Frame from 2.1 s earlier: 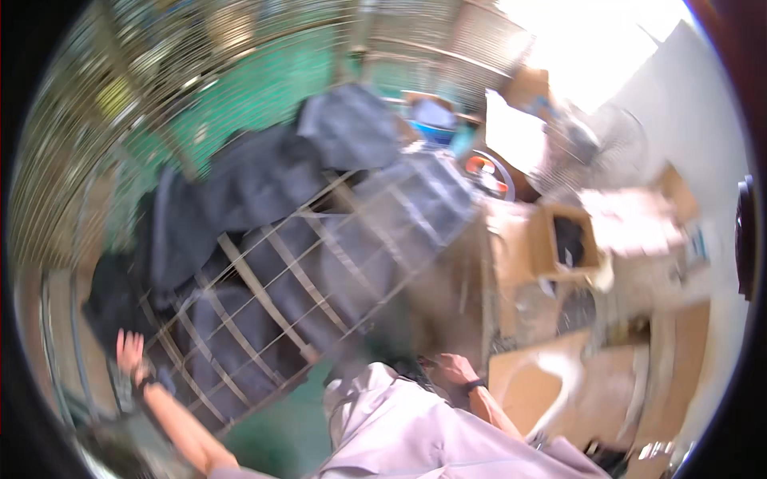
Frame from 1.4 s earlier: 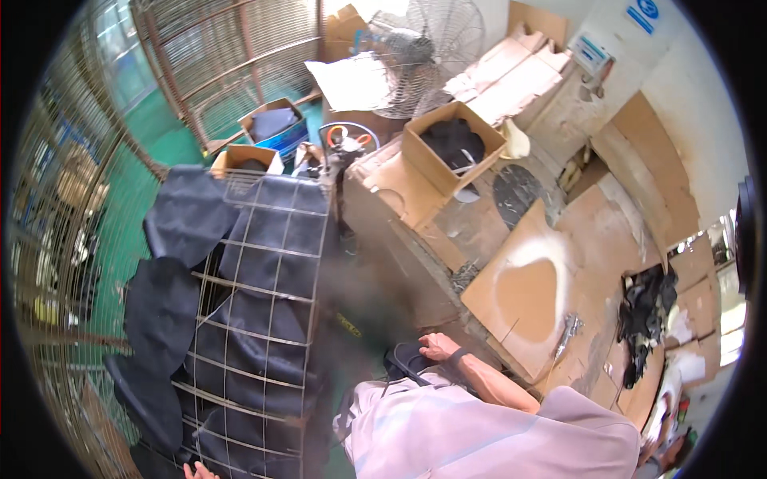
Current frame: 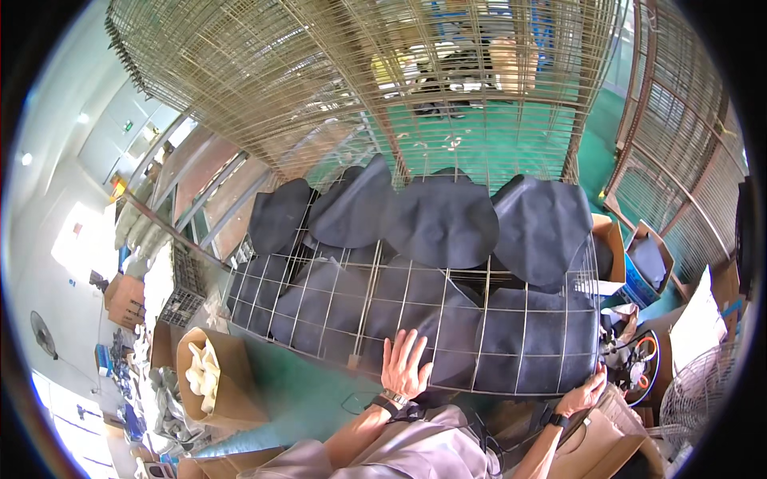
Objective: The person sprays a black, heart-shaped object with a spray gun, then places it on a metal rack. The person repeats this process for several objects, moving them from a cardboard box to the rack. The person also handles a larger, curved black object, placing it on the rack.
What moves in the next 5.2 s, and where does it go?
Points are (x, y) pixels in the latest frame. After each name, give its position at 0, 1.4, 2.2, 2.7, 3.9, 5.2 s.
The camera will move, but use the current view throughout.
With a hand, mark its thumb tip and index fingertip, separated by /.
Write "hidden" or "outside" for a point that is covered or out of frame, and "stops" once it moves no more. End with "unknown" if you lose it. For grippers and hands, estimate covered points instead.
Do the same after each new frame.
metal shelf cart with brown boards: (210, 186) (210, 186) (210, 186) (210, 186) (226, 171) (237, 177)
left hand: (432, 364)/(425, 339) (314, 394)/(317, 380) (204, 360)/(205, 355) (169, 241)/(159, 241) (177, 196)/(171, 202) unknown
right hand: (603, 376)/(604, 366) (399, 425)/(414, 412) (246, 346)/(241, 334) (214, 312)/(210, 302) (216, 288)/(219, 281) (229, 315)/(231, 316)

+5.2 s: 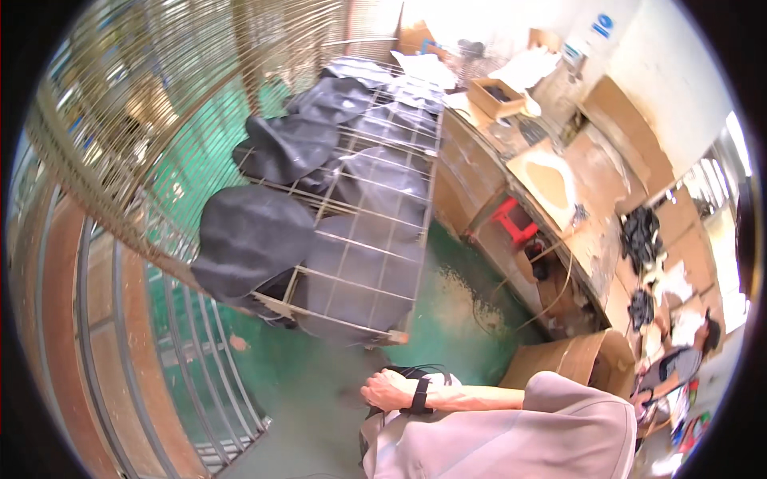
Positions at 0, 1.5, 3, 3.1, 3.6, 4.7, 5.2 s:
right hand: (374, 401)/(375, 394) (516, 228)/(518, 227) (576, 236)/(575, 242) (586, 232)/(583, 237) (568, 224)/(573, 225) (432, 80)/(427, 86) (429, 77)/(421, 83)

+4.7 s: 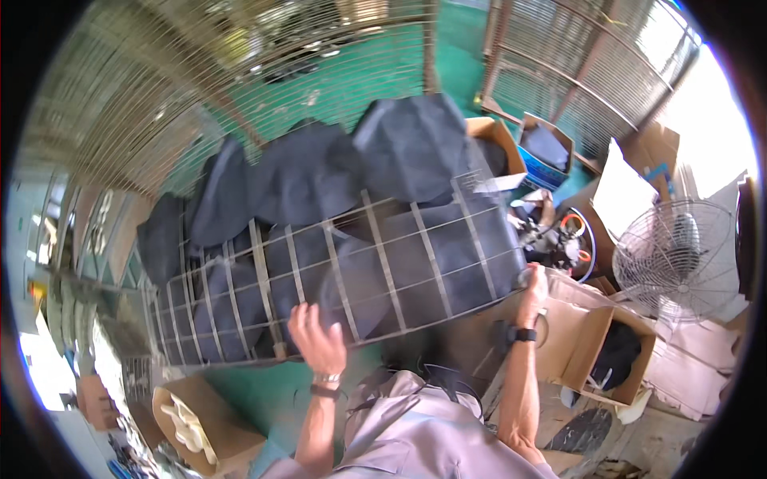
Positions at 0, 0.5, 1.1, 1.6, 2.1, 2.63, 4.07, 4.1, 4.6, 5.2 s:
wire drying rack loaded with black covers: (276, 234) (330, 211) (309, 194) (267, 202) (295, 189) (290, 158) (387, 109) (391, 110) (379, 115) (367, 122)
left hand: (333, 324)/(312, 308) (336, 316)/(316, 303) (325, 300)/(306, 294) (338, 270)/(315, 264) (339, 266)/(310, 267) (301, 243)/(277, 243) (476, 98)/(457, 102) (479, 96)/(460, 101) (470, 103)/(452, 103) (447, 97)/(433, 97)
right hand: (539, 270)/(527, 268) (532, 269)/(519, 258) (492, 195)/(485, 188) (501, 165)/(491, 157) (491, 169)/(484, 157) (456, 122)/(450, 113) (495, 186)/(493, 192) (494, 190)/(493, 196) (467, 142)/(461, 141) (438, 114)/(426, 110)

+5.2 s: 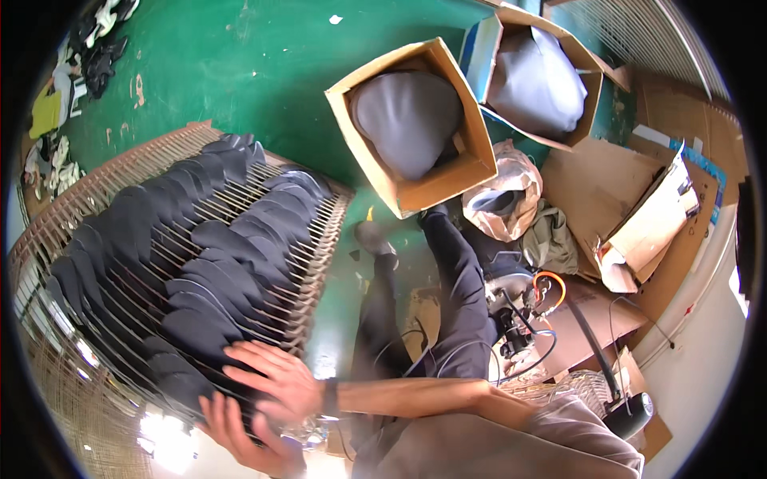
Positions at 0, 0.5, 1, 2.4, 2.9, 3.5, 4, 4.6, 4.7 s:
wire drying rack loaded with black covers: (174, 275) (168, 260) (252, 203) stops
left hand: (252, 415)/(226, 396) (230, 362)/(181, 342) (402, 167)/(399, 151) (373, 108)/(370, 99) stops
right hand: (257, 403)/(230, 365) (392, 193)/(398, 186) (447, 133)/(450, 138) (390, 151)/(394, 136) (384, 144)/(382, 122) (442, 128)/(452, 129) (423, 129)/(447, 121) (395, 151)/(393, 131) (399, 152)/(396, 134)

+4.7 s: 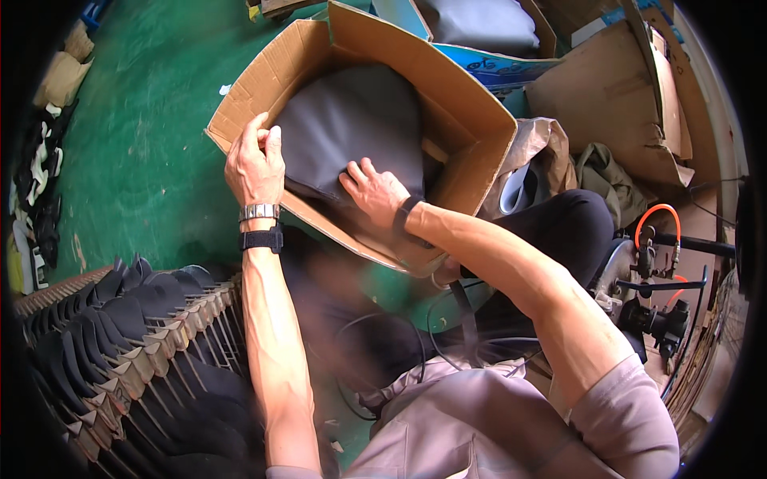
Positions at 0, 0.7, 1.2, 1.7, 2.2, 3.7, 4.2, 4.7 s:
stack of black heart-shaped seat covers: (350, 137) (348, 132) (350, 134) (351, 133) (351, 137) (350, 130) (350, 128) (357, 121)
left hand: (276, 129)/(264, 117) (277, 129)/(265, 117) (277, 128)/(265, 116) (277, 130)/(264, 115) (272, 135)/(264, 119) (274, 135)/(270, 119) (319, 177)/(317, 159) (330, 193)/(333, 159)
right hand: (365, 200)/(345, 174) (372, 189)/(357, 176) (373, 179)/(371, 168) (370, 187)/(367, 179) (365, 206)/(357, 182) (374, 186)/(367, 176) (378, 186)/(363, 174) (381, 188)/(365, 171)

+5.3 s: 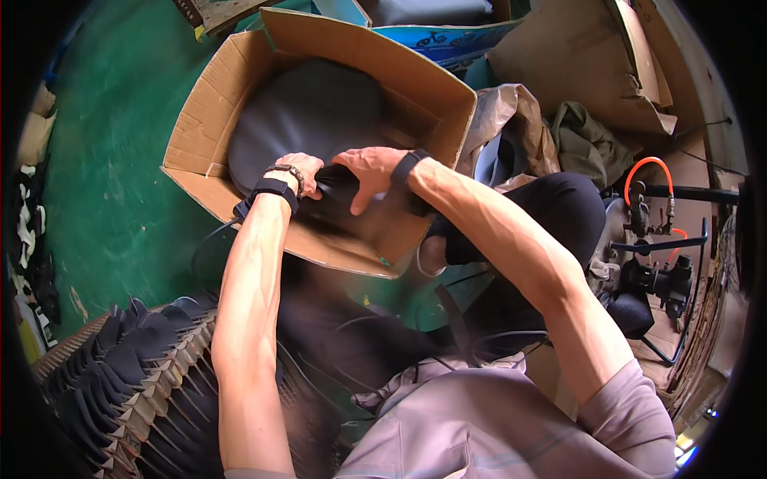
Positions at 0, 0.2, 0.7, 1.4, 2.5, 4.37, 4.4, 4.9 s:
left hand: (315, 198)/(313, 175) (315, 198)/(313, 173) (317, 196)/(314, 165) (316, 191)/(313, 161) (312, 207)/(313, 185) (316, 184)/(320, 156) (317, 182)/(321, 155) (308, 204)/(305, 163)
right hand: (357, 210)/(336, 162) (370, 203)/(345, 157) (375, 179)/(367, 166) (381, 158)/(372, 146) (353, 196)/(343, 185) (368, 182)/(359, 157) (367, 176)/(358, 155) (351, 173)/(344, 166)

